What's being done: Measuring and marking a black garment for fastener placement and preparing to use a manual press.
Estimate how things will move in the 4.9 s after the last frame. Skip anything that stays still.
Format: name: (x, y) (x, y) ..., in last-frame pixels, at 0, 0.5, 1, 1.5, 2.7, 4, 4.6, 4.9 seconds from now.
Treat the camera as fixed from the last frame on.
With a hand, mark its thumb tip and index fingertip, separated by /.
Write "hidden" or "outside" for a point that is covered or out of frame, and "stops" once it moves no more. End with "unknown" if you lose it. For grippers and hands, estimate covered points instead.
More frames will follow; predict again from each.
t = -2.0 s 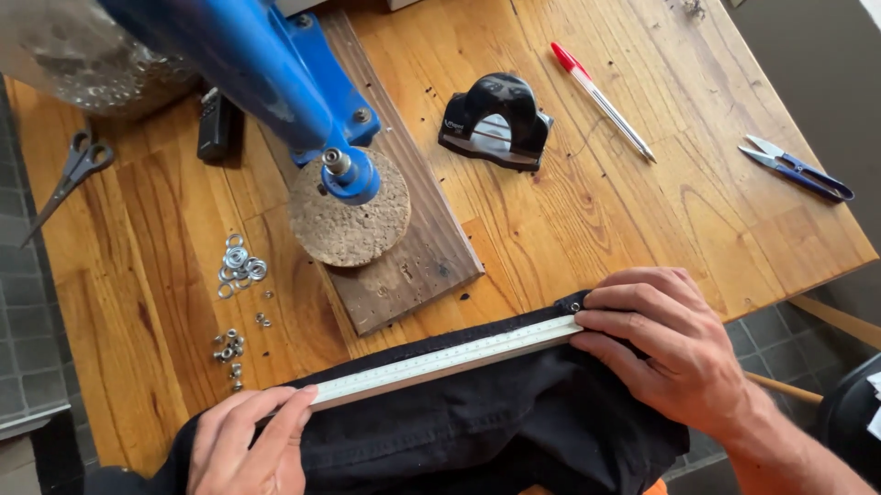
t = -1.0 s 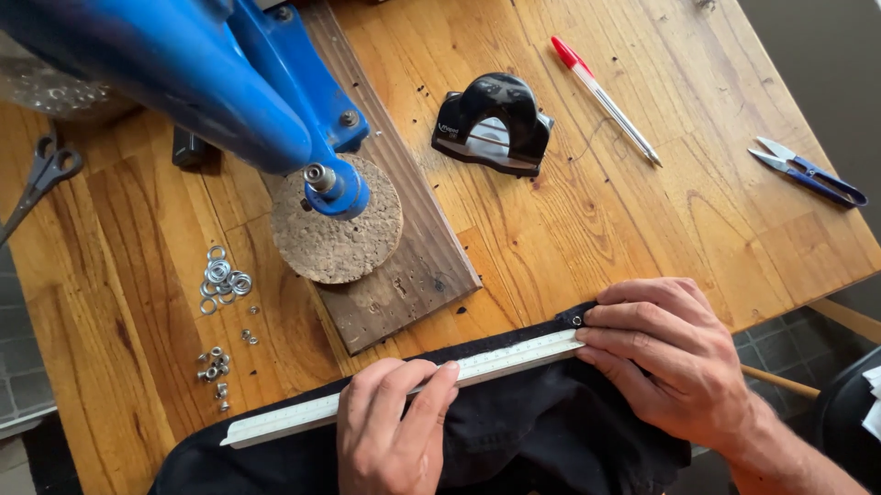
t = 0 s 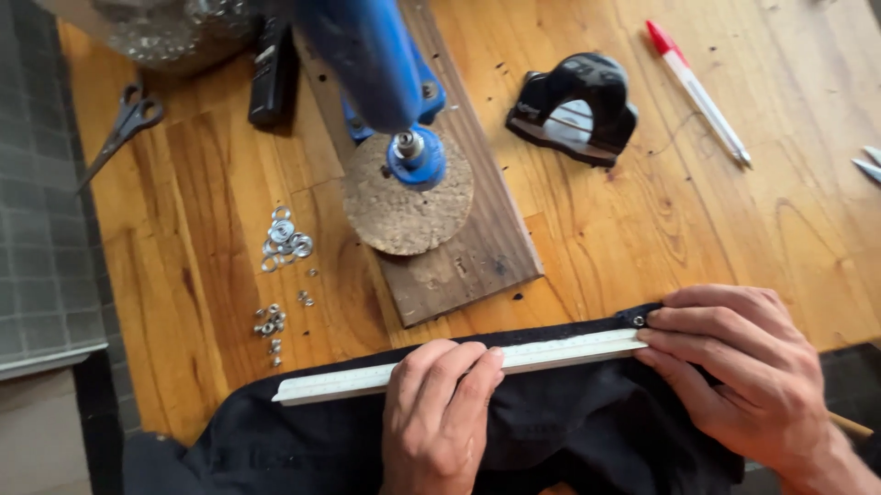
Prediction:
white triangular scale ruler: (465, 366) (461, 367) (461, 364) (461, 375) (458, 372) (458, 360) (450, 358) (447, 356)
left hand: (495, 361)/(497, 353) (484, 375)/(503, 358) (495, 361)/(502, 357) (487, 378)/(504, 367) (488, 375)/(507, 365) (497, 353)/(503, 350) (491, 357)/(493, 348) (489, 361)/(491, 350)
right hand: (640, 347)/(648, 344) (642, 345)/(645, 338) (642, 349)/(645, 338) (644, 347)/(646, 340) (637, 348)/(645, 337) (639, 345)/(644, 334) (630, 348)/(636, 335) (626, 349)/(631, 334)

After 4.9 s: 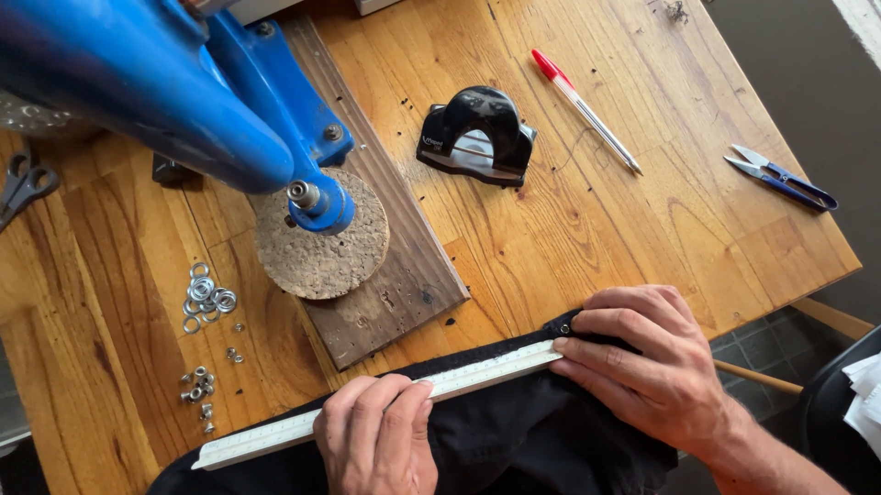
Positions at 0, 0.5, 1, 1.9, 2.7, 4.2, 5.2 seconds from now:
white triangular scale ruler: (383, 400) (382, 403) (377, 409) (373, 404) (372, 403) (364, 407) (366, 408)
red-capped ballpoint pen: (586, 111) (586, 111) (586, 115) (642, 346) (640, 353) (628, 345) (526, 315)
right hand: (553, 365)/(556, 349) (552, 364)/(557, 348) (589, 169)/(603, 155) (548, 350)/(558, 343) (548, 350)/(552, 343) (527, 357)/(517, 352) (484, 358)/(491, 355)

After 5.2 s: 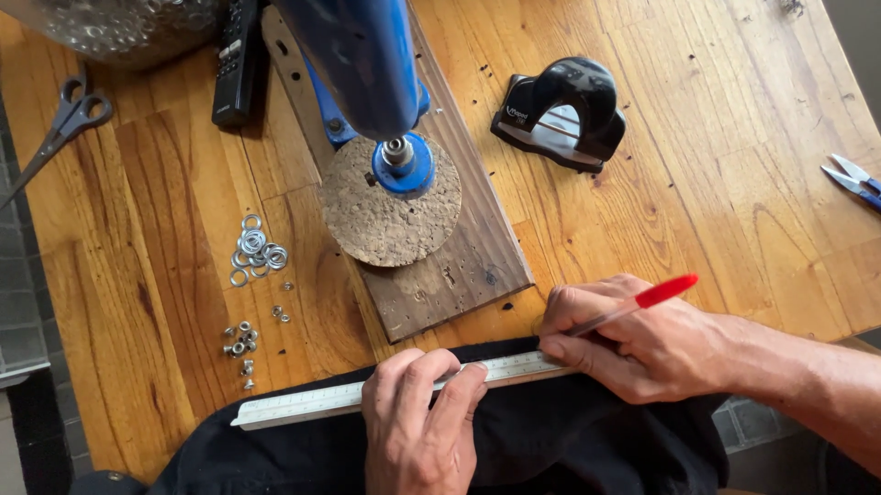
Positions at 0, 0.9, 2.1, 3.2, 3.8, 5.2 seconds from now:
red-capped ballpoint pen: (619, 311) (618, 314) (641, 289) (690, 229) (567, 303) (564, 321)
right hand: (550, 350)/(554, 347) (550, 351)/(555, 351) (562, 333)/(560, 340) (587, 287)/(577, 294) (508, 354)/(506, 347) (501, 367)/(494, 354)

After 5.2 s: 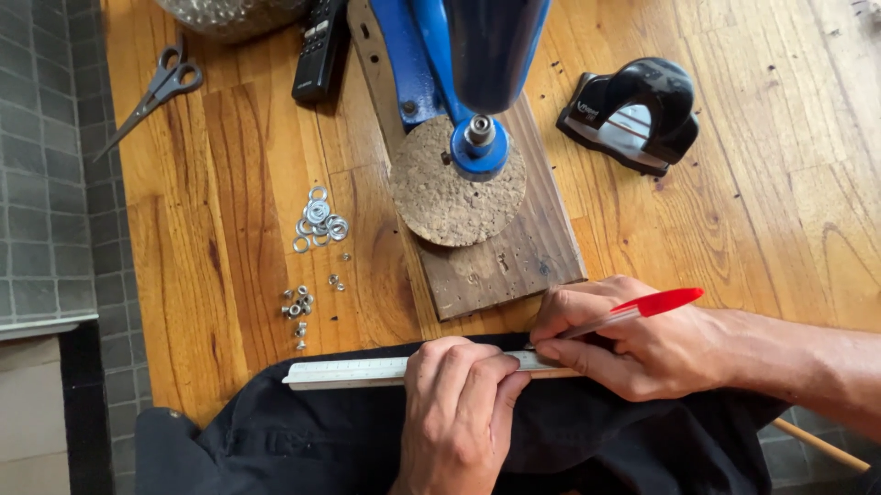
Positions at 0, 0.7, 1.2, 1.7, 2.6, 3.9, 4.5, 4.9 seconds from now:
white triangular scale ruler: (482, 366) (478, 364) (484, 366) (492, 366) (469, 366) (463, 366) (471, 364) (479, 362)
red-capped ballpoint pen: (615, 316) (621, 324) (665, 400) (646, 425) (563, 343) (573, 362) (693, 388) (695, 382)
left hand: (527, 370)/(517, 367) (526, 366)/(517, 365) (523, 374)/(513, 373) (452, 368)/(437, 361) (435, 367)/(427, 362) (439, 364)/(427, 362) (437, 366)/(432, 363) (432, 363)/(431, 362)
right hand: (547, 354)/(540, 341) (548, 357)/(545, 348) (600, 373)/(543, 349) (588, 389)/(561, 370) (476, 361)/(488, 358) (475, 361)/(485, 357) (632, 371)/(639, 348) (633, 372)/(637, 347)

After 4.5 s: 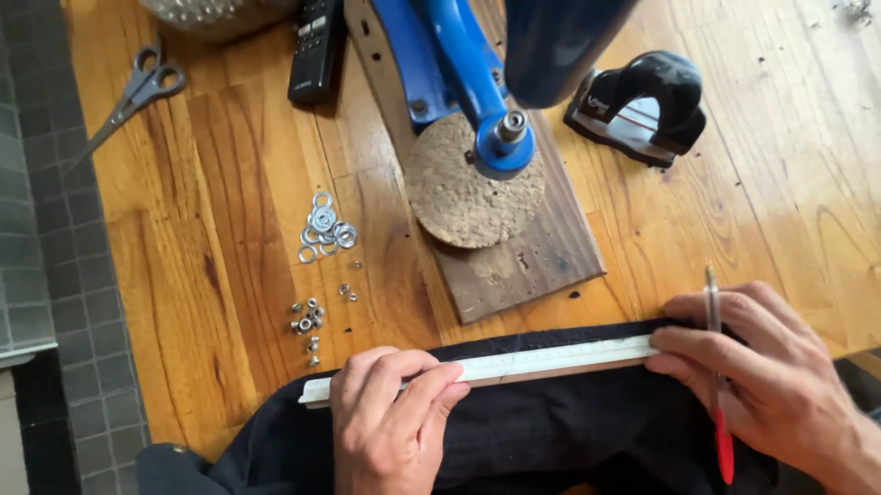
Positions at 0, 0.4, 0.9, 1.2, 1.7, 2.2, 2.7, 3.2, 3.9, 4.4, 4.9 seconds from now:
red-capped ballpoint pen: (717, 374) (716, 367) (716, 367) (713, 364) (717, 364) (731, 292) (601, 354) (594, 369) (593, 374) (592, 369) (618, 404)
right hand: (655, 361)/(661, 339) (652, 363)/(654, 337) (655, 363)/(655, 336) (655, 361)/(651, 336) (653, 361)/(656, 331) (755, 356)/(685, 292) (514, 358)/(506, 353) (511, 366)/(495, 354) (509, 368)/(495, 359) (512, 368)/(497, 357) (515, 378)/(504, 370)

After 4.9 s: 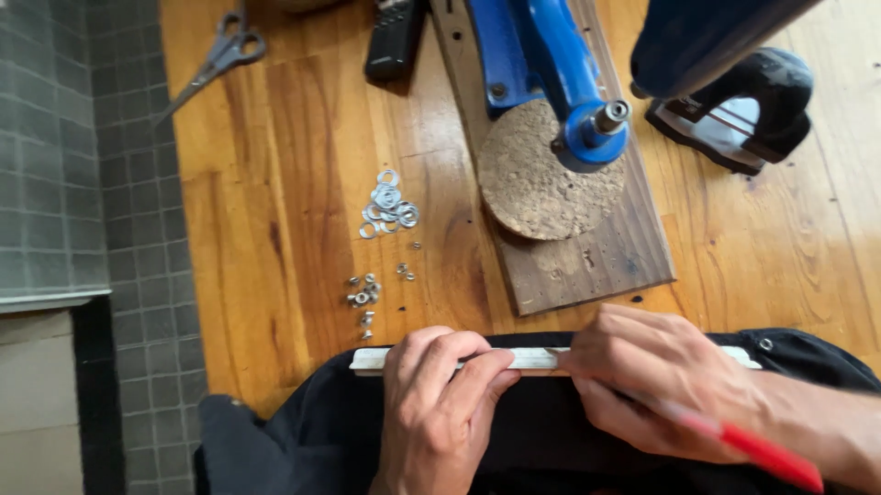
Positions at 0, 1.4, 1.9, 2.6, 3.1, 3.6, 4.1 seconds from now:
red-capped ballpoint pen: (688, 419) (607, 406) (602, 402) (672, 389) (746, 369) (747, 381) (744, 385)
black garment: (545, 432) (499, 424) (529, 417) stops
left hand: (514, 358)/(508, 355) (315, 335)/(316, 339) (417, 355)/(415, 355) (423, 355)/(420, 348) stops
right hand: (576, 379)/(564, 369) (584, 403)/(563, 376) (607, 415)/(561, 375) (638, 391)/(630, 361) (697, 375)/(677, 348) (678, 393)/(687, 344) (680, 387)/(690, 353)

